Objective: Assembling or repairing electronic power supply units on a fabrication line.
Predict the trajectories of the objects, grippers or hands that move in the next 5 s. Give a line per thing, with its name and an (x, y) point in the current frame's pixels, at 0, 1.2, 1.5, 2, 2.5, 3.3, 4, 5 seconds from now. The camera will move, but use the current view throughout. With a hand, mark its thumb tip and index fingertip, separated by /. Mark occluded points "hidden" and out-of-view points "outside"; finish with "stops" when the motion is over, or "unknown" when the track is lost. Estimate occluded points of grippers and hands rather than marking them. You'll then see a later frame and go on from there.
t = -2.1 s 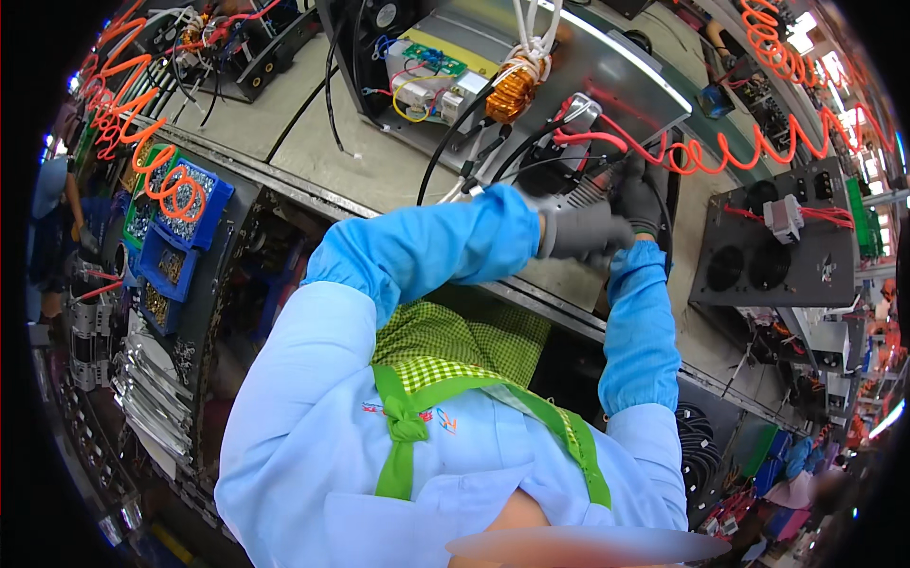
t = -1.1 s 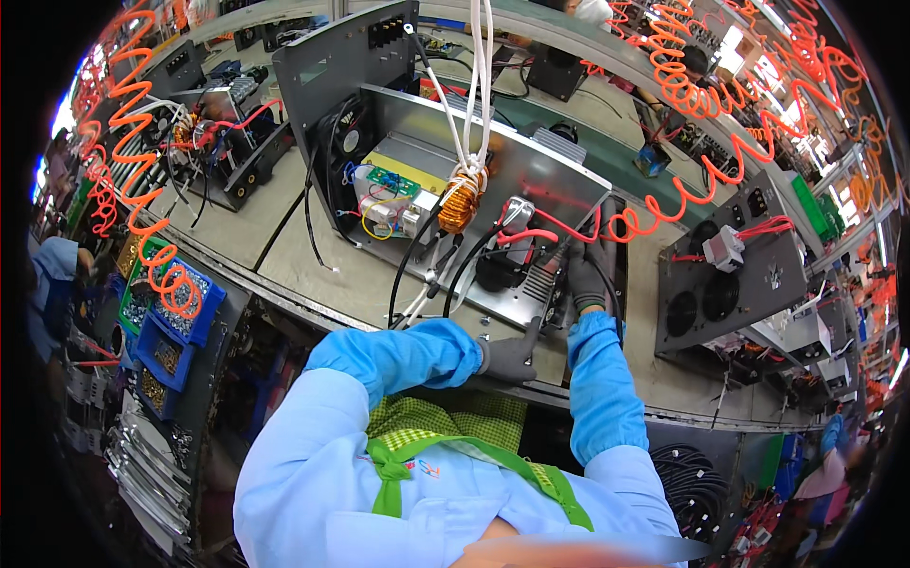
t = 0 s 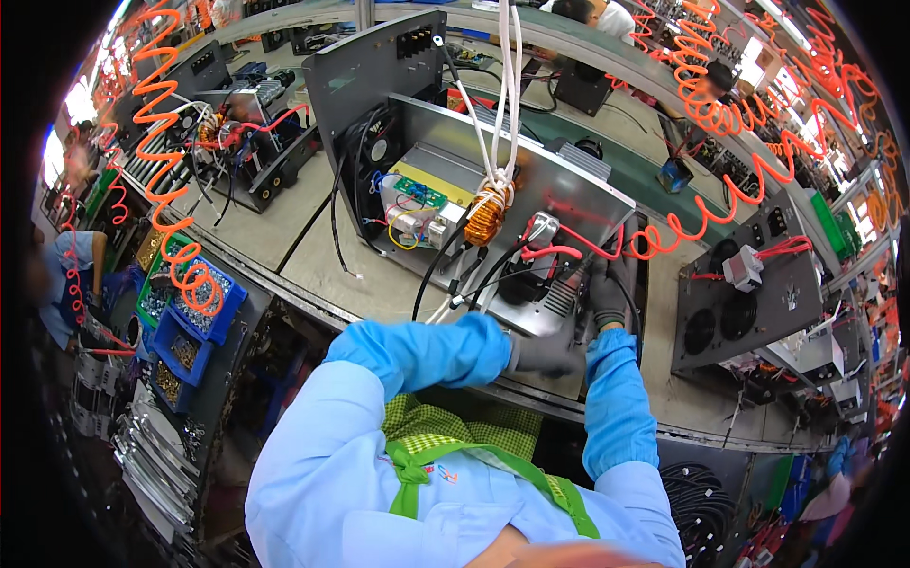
silver ratchet wrench: (580, 321) (579, 322) (575, 315) (552, 344) (537, 388) (529, 382) (519, 376) (519, 376)
thick black cable: (631, 304) (631, 304) (631, 304) (630, 336) (691, 307) (506, 275) (521, 306) (521, 306)
pair of thick white cables: (509, 92) (509, 92) (509, 92) (509, 92) (509, 92) (509, 92) (508, 77) (567, 261)
left hand: (573, 364)/(573, 320) (594, 349)/(587, 311) (571, 370)/(572, 313) (552, 372)/(558, 354) (507, 393)/(515, 380) (568, 312)/(573, 283) (517, 361)/(524, 336) (555, 210)/(567, 196)
right hand: (596, 256)/(601, 244) (597, 260)/(603, 250) (596, 259)/(605, 247) (611, 378)/(630, 365) (695, 318)/(677, 336) (532, 324)/(532, 313) (550, 133)/(526, 100) (585, 338)/(570, 353)

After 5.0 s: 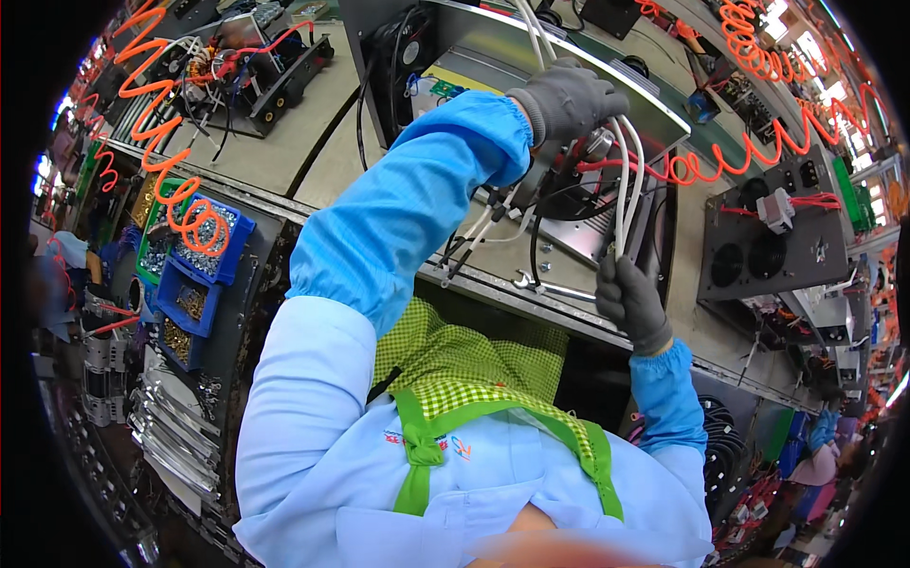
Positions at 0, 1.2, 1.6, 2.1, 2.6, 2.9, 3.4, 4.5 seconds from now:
pair of thick white cables: (630, 170) (620, 135) (625, 138) (626, 141) (617, 135) (628, 141) (583, 119) (611, 145)
left hand: (603, 120)/(616, 107) (590, 260)/(601, 250) (602, 242)/(600, 240) (609, 228)/(606, 228) (611, 219)/(606, 221) (612, 224)/(609, 223) (608, 205)/(603, 201) (609, 225)/(607, 239)
right hand: (631, 254)/(615, 270) (627, 209)/(630, 200) (628, 212)/(631, 202) (626, 213)/(631, 202) (625, 209)/(629, 198) (624, 211)/(627, 202) (618, 199)/(632, 186) (619, 209)/(623, 199)

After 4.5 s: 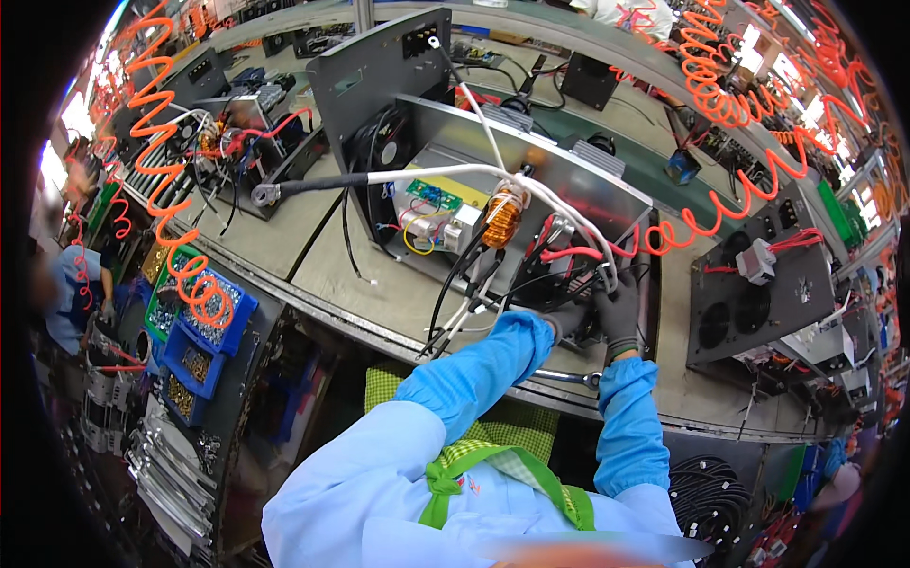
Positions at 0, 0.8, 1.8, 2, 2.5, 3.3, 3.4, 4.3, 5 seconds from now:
pair of thick white cables: (584, 227) (588, 222) (594, 215) (589, 214) (597, 220) (592, 214) stops
left hand: (593, 302)/(593, 316) (590, 303)/(585, 311) (597, 298)/(600, 301) (590, 292)/(591, 296) (592, 304)/(591, 308) (598, 293)/(595, 299) (602, 291)/(597, 295) (599, 313)/(594, 304) (599, 303)/(595, 297)

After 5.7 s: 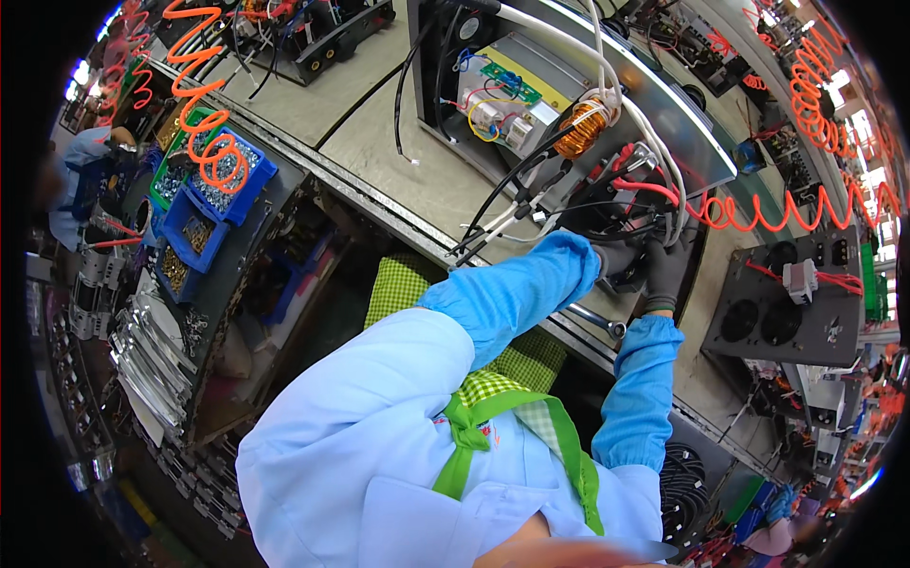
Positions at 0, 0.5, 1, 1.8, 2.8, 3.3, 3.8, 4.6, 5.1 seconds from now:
silver ratchet wrench: (589, 315) (589, 315) (589, 315) (589, 315) (609, 281) (620, 278) hidden hidden (599, 265)
pair of thick white cables: (664, 159) (669, 163) (670, 162) (661, 161) (664, 145) (670, 154) (670, 183) stops
left hand: (645, 246)/(637, 245) (642, 250)/(639, 250) (646, 247)/(642, 249) (623, 256)/(623, 248) (578, 305)/(574, 303) (609, 307)/(610, 295) (567, 289)/(557, 295) (600, 285)/(582, 300) (593, 275)/(594, 282)
right hand: (656, 238)/(661, 229) (655, 242)/(660, 231) (653, 242)/(658, 234) (646, 230)/(651, 225) (655, 236)/(657, 228) (657, 239)/(658, 228) (510, 395)/(522, 377) (497, 456)/(491, 440) (671, 278)/(683, 274)

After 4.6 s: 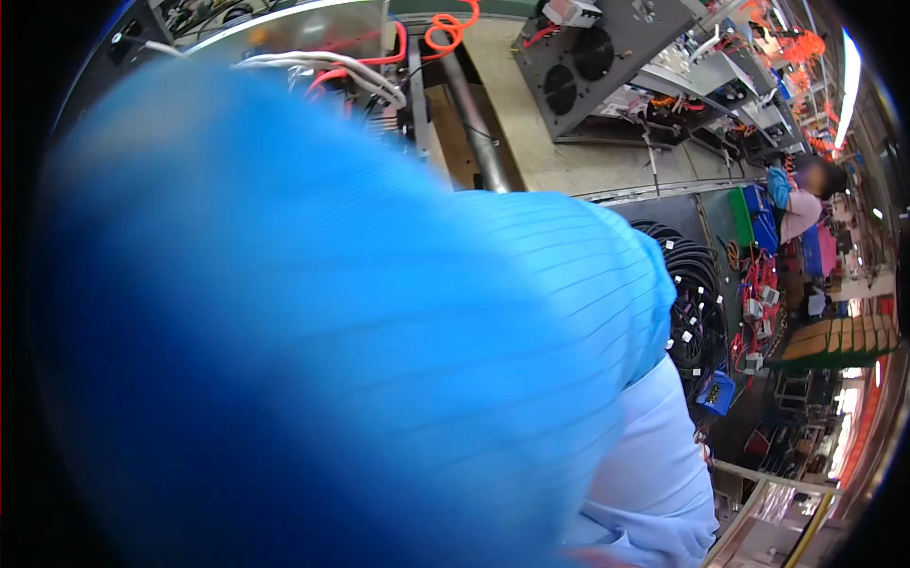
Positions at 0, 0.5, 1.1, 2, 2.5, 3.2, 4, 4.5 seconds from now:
silver ratchet wrench: hidden (368, 174) (400, 152) (408, 155) (412, 157) (409, 160) (405, 164) (410, 179)
pair of thick white cables: (348, 65) (348, 65) (362, 47) (360, 45) (360, 48) (361, 50) stops
left hand: (379, 186)/(376, 212) (367, 186)/(375, 189) (441, 174)/(428, 177) (440, 145)/(431, 171) (460, 198)/(431, 170) (444, 159)/(426, 177) (437, 192)/(433, 206) (433, 227)/(394, 173)
right hand: (328, 417)/(313, 408) (404, 120)/(423, 105) (399, 111)/(412, 96) stops

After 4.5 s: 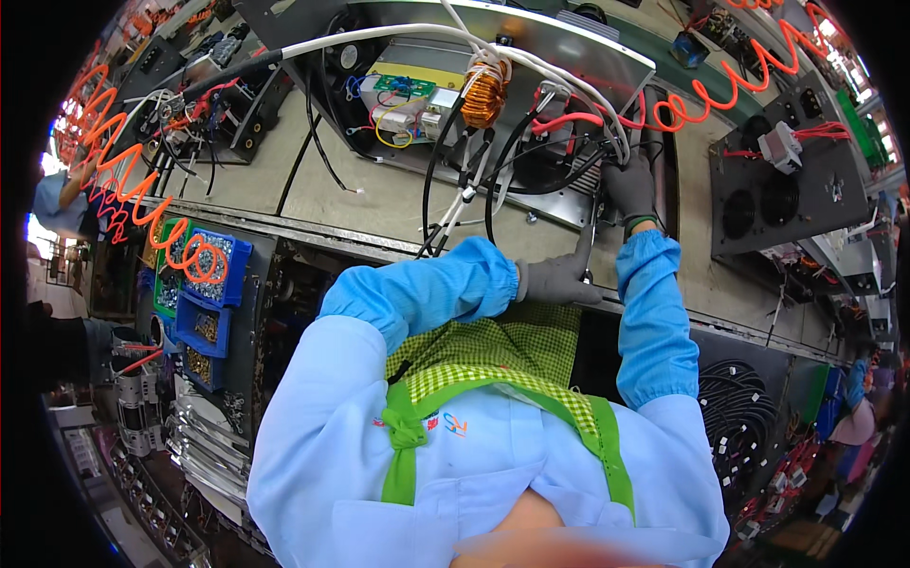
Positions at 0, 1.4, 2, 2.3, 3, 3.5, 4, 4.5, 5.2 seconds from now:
silver ratchet wrench: (591, 237) (596, 216) (571, 262) (561, 260) (255, 292) (256, 319) stops
pair of thick white cables: (594, 99) (558, 80) stops
thin black wire with white connector: (549, 145) (549, 145) (690, 219) hidden hidden hidden hidden hidden hidden
flat bent metal strip: hidden hidden hidden hidden hidden hidden hidden (418, 265) (592, 207)
left hand: (594, 292)/(580, 224) (596, 256)/(596, 241) (568, 284)/(565, 257) (554, 295)/(551, 262) (253, 335)/(239, 313) (216, 383)/(203, 385) (200, 435)/(200, 441) (356, 322)/(356, 310) (539, 237)/(546, 211)
right hand: (607, 164)/(620, 155) (657, 135)/(658, 114) (662, 225)/(660, 212) (695, 112)/(690, 102) (682, 112)/(678, 98) (674, 124)/(674, 109) (704, 132)/(708, 117) (523, 318)/(479, 298) (651, 250)/(666, 253)

